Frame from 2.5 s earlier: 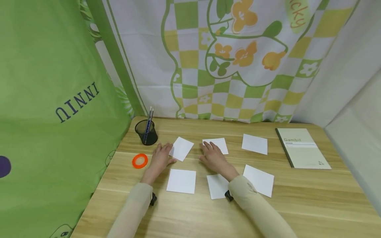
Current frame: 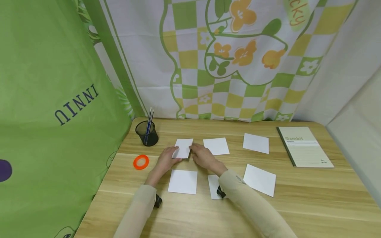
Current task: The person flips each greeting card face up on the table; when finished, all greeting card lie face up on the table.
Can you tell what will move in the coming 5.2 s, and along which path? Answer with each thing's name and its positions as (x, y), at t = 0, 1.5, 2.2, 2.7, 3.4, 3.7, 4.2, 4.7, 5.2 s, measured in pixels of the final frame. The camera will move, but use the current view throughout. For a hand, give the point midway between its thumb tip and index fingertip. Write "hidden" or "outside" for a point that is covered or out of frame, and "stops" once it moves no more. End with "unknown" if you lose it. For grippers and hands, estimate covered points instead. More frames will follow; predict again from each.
left hand: (183, 153) (181, 150) (179, 147) (179, 146) (178, 145) (179, 147) (180, 148) (182, 148) (177, 147)
right hand: (194, 150) (195, 147) (196, 148) (197, 147) (196, 147) (196, 147) (198, 146) stops

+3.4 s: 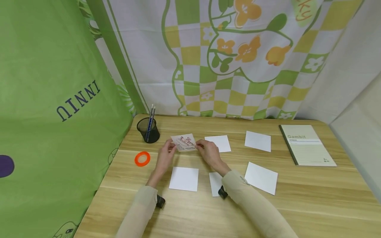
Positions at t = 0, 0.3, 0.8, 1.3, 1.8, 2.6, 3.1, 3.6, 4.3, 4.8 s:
white Happy Birthday card: (185, 142) (185, 141) (185, 139) (185, 140) (186, 150) (184, 144) (187, 141) stops

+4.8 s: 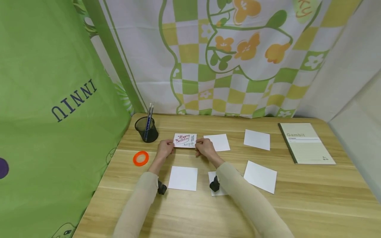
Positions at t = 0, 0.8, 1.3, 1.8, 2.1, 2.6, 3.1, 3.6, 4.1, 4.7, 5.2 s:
left hand: (176, 142) (173, 142) (186, 140) (202, 145) (208, 145) (211, 148) (213, 149) (214, 148) (213, 146) stops
right hand: (199, 143) (198, 144) (207, 143) (222, 138) (226, 136) (229, 137) (229, 138) (227, 139) (228, 137) (232, 138) (234, 142)

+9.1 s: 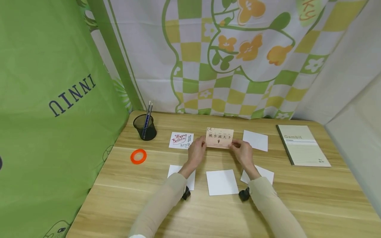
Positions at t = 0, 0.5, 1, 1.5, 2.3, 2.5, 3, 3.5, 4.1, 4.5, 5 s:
left hand: (209, 140) (210, 139) (211, 140) (211, 143) (211, 146) (211, 147) (211, 149) (212, 147) (235, 141) (243, 138) (249, 139)
right hand: (232, 143) (233, 141) (235, 141) (234, 143) (234, 145) (234, 146) (235, 146) (241, 144) (255, 141) (261, 141) (268, 141)

